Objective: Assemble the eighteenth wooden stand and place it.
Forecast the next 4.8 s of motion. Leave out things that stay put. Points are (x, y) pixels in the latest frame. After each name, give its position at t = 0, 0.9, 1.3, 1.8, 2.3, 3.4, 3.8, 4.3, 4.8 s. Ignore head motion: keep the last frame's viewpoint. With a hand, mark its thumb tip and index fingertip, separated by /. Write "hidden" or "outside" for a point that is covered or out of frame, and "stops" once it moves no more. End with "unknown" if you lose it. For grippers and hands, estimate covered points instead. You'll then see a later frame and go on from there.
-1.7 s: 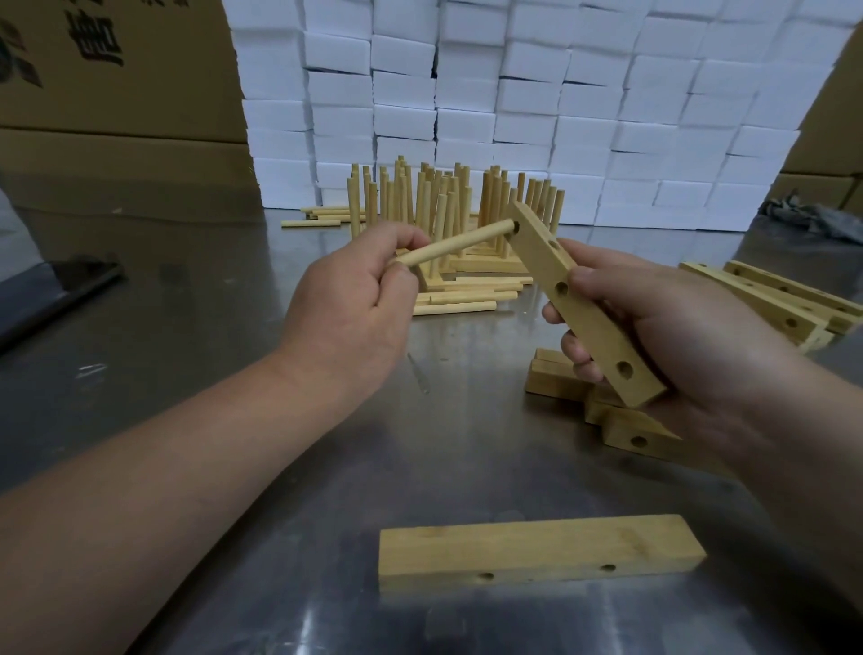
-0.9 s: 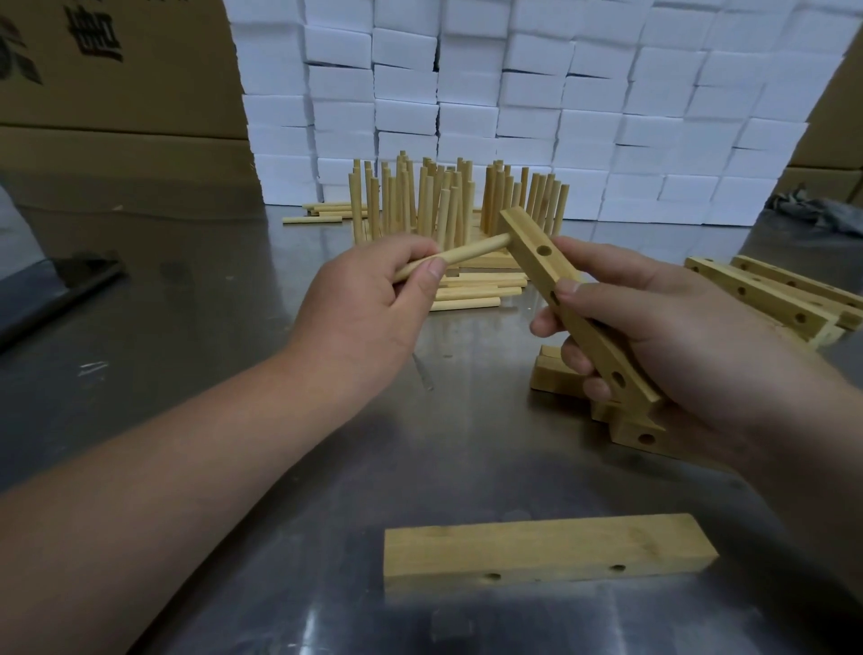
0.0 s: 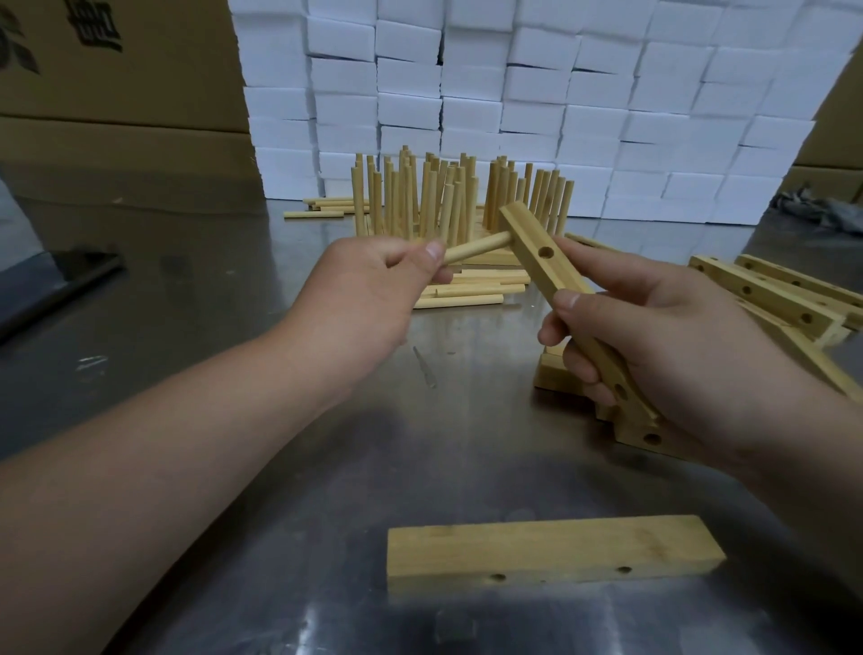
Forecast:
wooden base bar with holes: (577, 308) (586, 306) (572, 324) (564, 331) (552, 332) (599, 302) (603, 294) stops
wooden dowel: (453, 253) (464, 229) (454, 261) (448, 269) (445, 275) (509, 201) (505, 201) (495, 204) (494, 193)
wooden dowel: (460, 301) (460, 301) (460, 301) (460, 301) (460, 301) (478, 281) (516, 280) stops
left hand: (438, 230)/(464, 280) (417, 220)/(440, 236) (443, 255)/(449, 255) (452, 258)/(441, 293) (447, 252)/(460, 299) (457, 292)/(457, 307) (478, 279)/(500, 283) (474, 272)/(501, 265) (490, 277)/(512, 256)
right hand: (549, 292)/(524, 225) (565, 270)/(553, 234) (544, 294)/(522, 235) (532, 305)/(504, 259) (522, 305)/(507, 235) (592, 283)/(564, 288) (579, 296)/(564, 241) (597, 251)/(571, 204) (597, 248)/(562, 210)

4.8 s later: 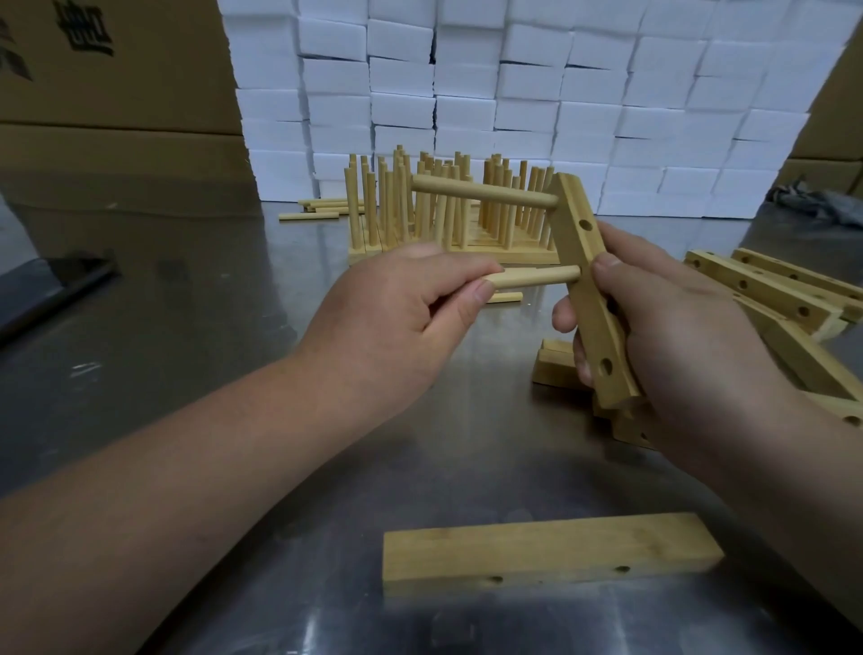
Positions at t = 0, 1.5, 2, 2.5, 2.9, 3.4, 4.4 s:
wooden base bar with holes: (593, 289) (586, 289) (621, 270) (606, 277) (616, 273) (654, 248) (665, 224)
wooden dowel: (485, 192) (472, 215) (537, 166) (510, 175) (522, 171) (586, 147) (574, 133)
wooden dowel: (510, 278) (503, 292) (533, 233) (510, 246) (520, 240) (567, 207) (569, 211)
wooden dowel: (491, 297) (491, 297) (491, 297) (478, 299) (497, 332) hidden (612, 299)
left hand: (483, 276)/(506, 255) (503, 266)/(521, 318) (420, 305)/(426, 266) (465, 336)/(473, 305) (467, 327)/(466, 323) (525, 287)/(569, 274) (537, 284)/(553, 291)
right hand: (591, 245)/(554, 207) (581, 250)/(551, 212) (623, 234)/(599, 224) (605, 235)/(583, 222) (613, 232)/(591, 223) (647, 248)/(608, 245) (663, 233)/(657, 159)

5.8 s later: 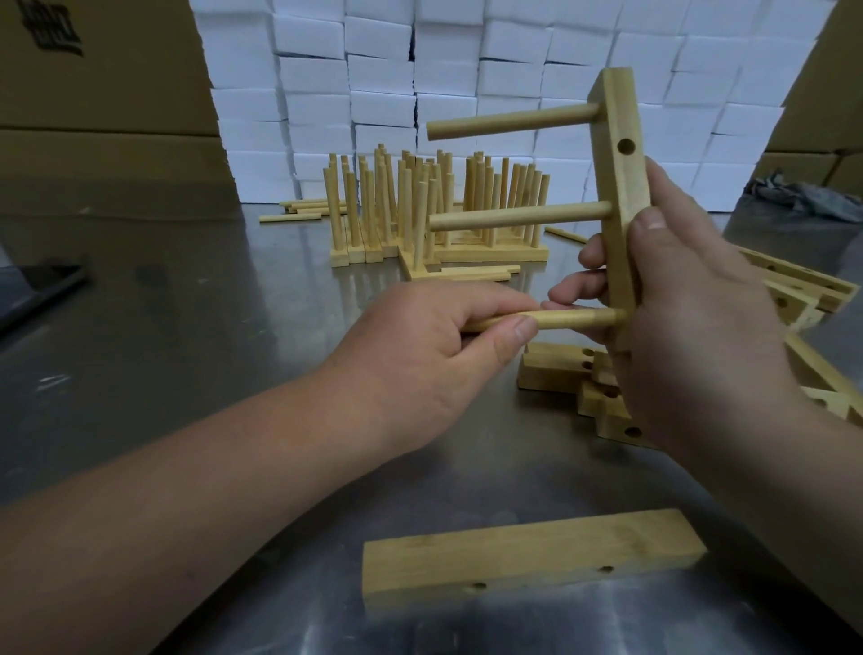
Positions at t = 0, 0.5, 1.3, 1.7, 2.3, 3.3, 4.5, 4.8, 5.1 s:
wooden base bar with holes: (622, 209) (622, 211) (546, 299) (543, 317) (542, 317) (573, 286) stops
wooden dowel: (512, 122) (513, 127) (451, 164) (459, 180) (464, 171) (479, 162) (468, 194) (458, 193) (456, 192)
wooden dowel: (519, 216) (518, 223) (455, 230) (472, 248) (409, 200) (471, 261) (477, 287) (477, 277) (476, 277)
wooden dowel: (542, 320) (543, 323) (474, 322) (507, 346) (509, 319) (475, 371) (493, 374) (494, 382) (492, 384)
left hand: (544, 316)/(588, 271) (540, 307)/(554, 353) (453, 217)/(479, 221) (487, 241)/(511, 248) (457, 189)/(449, 219) (489, 232)/(502, 258) (493, 282)/(489, 284) (499, 272)/(520, 269) (503, 279)/(520, 271)
right hand: (637, 203)/(621, 135) (638, 207)/(624, 133) (538, 277)/(489, 234) (532, 271)/(489, 260) (527, 271)/(486, 278) (560, 254)/(542, 209) (561, 251)/(547, 200) (567, 256)/(538, 195) (570, 262)/(534, 196)

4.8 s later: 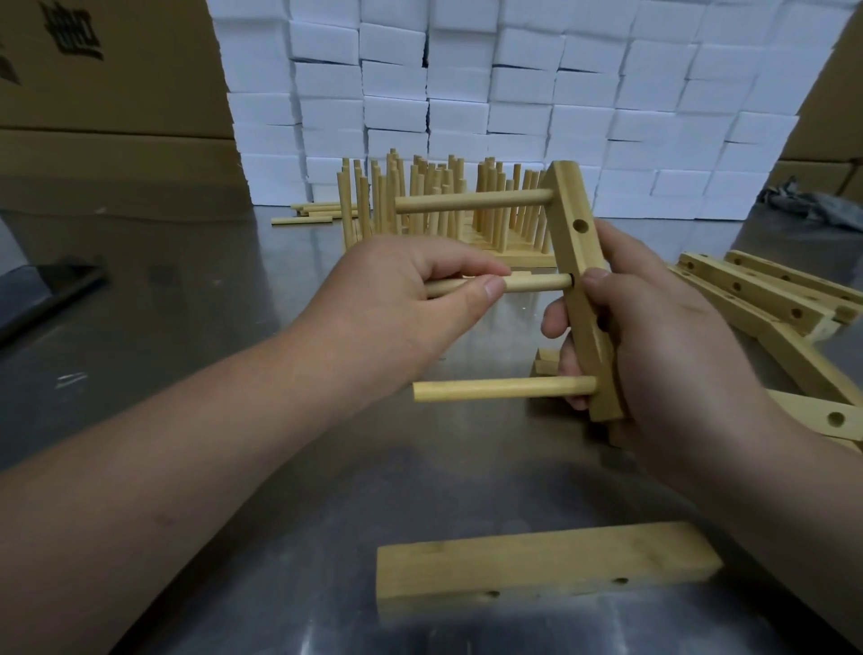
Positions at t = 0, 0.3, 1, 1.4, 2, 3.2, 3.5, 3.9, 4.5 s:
wooden base bar with holes: (584, 286) (584, 288) (576, 288) (580, 286) (598, 290) (363, 226) (267, 203) (329, 283) (309, 286)
wooden dowel: (473, 200) (471, 199) (466, 205) (467, 206) (500, 171) (432, 135) (252, 96) (386, 229) (346, 219)
wooden dowel: (492, 284) (491, 284) (492, 296) (493, 295) (516, 238) (345, 139) (207, 137) (331, 224) (306, 229)
wooden dowel: (506, 389) (503, 390) (503, 406) (504, 405) (545, 329) (266, 141) (152, 180) (267, 218) (252, 236)
left hand: (514, 280)/(536, 277) (518, 287)/(536, 279) (517, 282)/(492, 313) (514, 275)/(522, 319) (410, 252)/(434, 240) (302, 196)/(311, 207) (211, 209)/(228, 225) (277, 251)/(279, 294) (273, 296)/(260, 305)
right hand: (582, 264)/(553, 203) (585, 270)/(550, 204) (579, 258)/(552, 188) (580, 256)/(551, 182) (593, 250)/(554, 254) (609, 231)/(511, 282) (599, 239)/(513, 287) (594, 242)/(512, 288) (586, 246)/(510, 288)

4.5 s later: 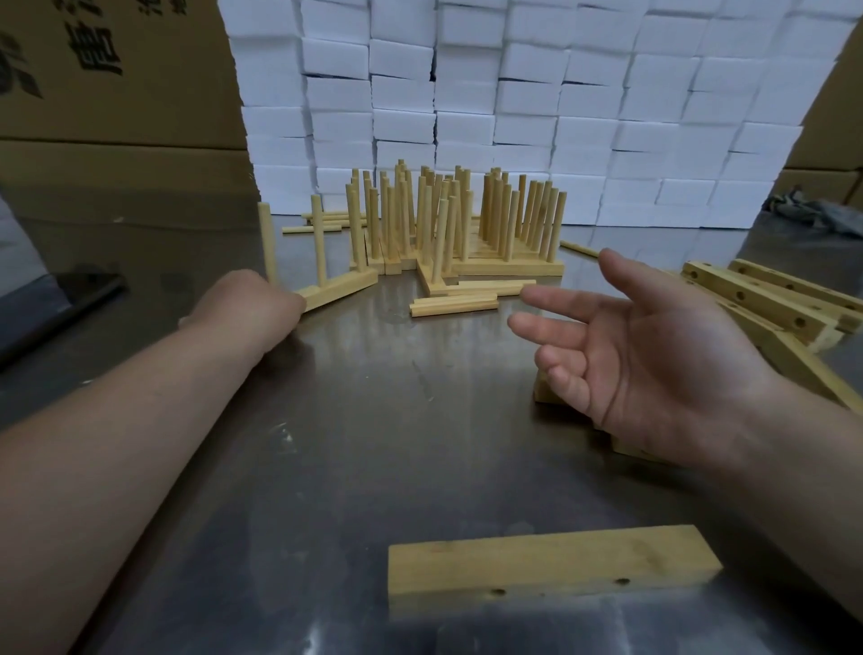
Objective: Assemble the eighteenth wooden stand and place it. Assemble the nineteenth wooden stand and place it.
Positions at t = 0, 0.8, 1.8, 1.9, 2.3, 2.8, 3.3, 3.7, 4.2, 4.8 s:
wooden base bar with holes: (321, 294) (312, 266) (352, 259) (346, 262) stops
wooden dowel: (357, 231) (307, 217) (347, 211) (342, 208) (342, 208) hidden hidden hidden hidden hidden
wooden dowel: (320, 240) (305, 226) (345, 217) (342, 213) (342, 213) hidden hidden hidden hidden hidden
wooden dowel: (268, 247) (302, 237) (342, 223) stops
wooden base bar with holes: (553, 563) (553, 563) (553, 563) (553, 563) (553, 563) (476, 326) (541, 280) (552, 289) (575, 290) (580, 295)
wooden dowel: (454, 308) (454, 308) (454, 308) (454, 308) (454, 308) (454, 308) (454, 308) (459, 316) (424, 228) (445, 241)
left hand: (285, 304)/(273, 312) (333, 284)/(300, 290) (357, 247)/(306, 232) (347, 238)/(324, 231) (622, 487)/(615, 465) (489, 314)/(498, 327) (445, 264)/(459, 256) (439, 309)/(438, 314) (396, 256)/(425, 254) (406, 264)/(435, 271)
right hand: (589, 258)/(516, 298) (587, 255)/(509, 294) (577, 267)/(508, 293) (591, 248)/(537, 272) (576, 295)/(549, 276) (637, 221)/(602, 222) (522, 313)/(513, 299) (546, 322)/(530, 303) (566, 273)/(522, 303) (540, 301)/(534, 301)

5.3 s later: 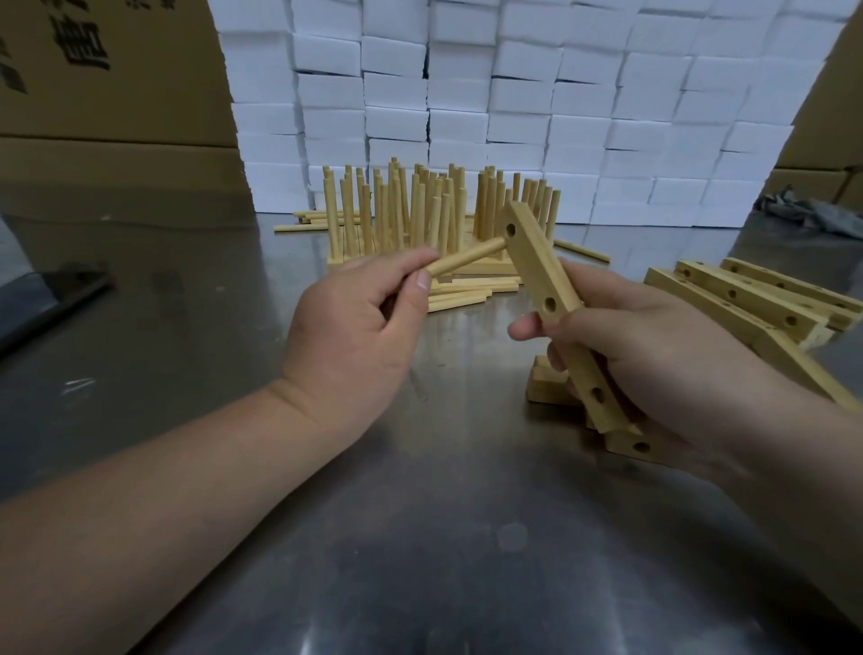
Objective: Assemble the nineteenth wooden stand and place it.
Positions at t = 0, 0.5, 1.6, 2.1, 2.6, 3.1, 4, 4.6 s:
wooden base bar with holes: (562, 316) (563, 335) (546, 359) (568, 324) (583, 323) (586, 323) (588, 311) (581, 315)
wooden dowel: (449, 263) (438, 271) (432, 312) (461, 255) (490, 224) (492, 229) (476, 219) (472, 233)
wooden dowel: (448, 304) (448, 304) (448, 304) (448, 304) (448, 304) (462, 351) (501, 301) (498, 312)
left hand: (421, 266)/(440, 234) (420, 270)/(435, 249) (439, 290)/(451, 331) (372, 236)/(425, 263) (437, 323)/(426, 286) (447, 338)/(452, 343) (467, 300)/(487, 281) (487, 310)/(491, 308)
right hand: (522, 318)/(502, 261) (532, 311)/(505, 257) (515, 313)/(492, 286) (554, 276)/(539, 248) (572, 275)/(555, 280) (572, 277)/(556, 280) (569, 264)/(546, 222) (572, 267)/(544, 212)

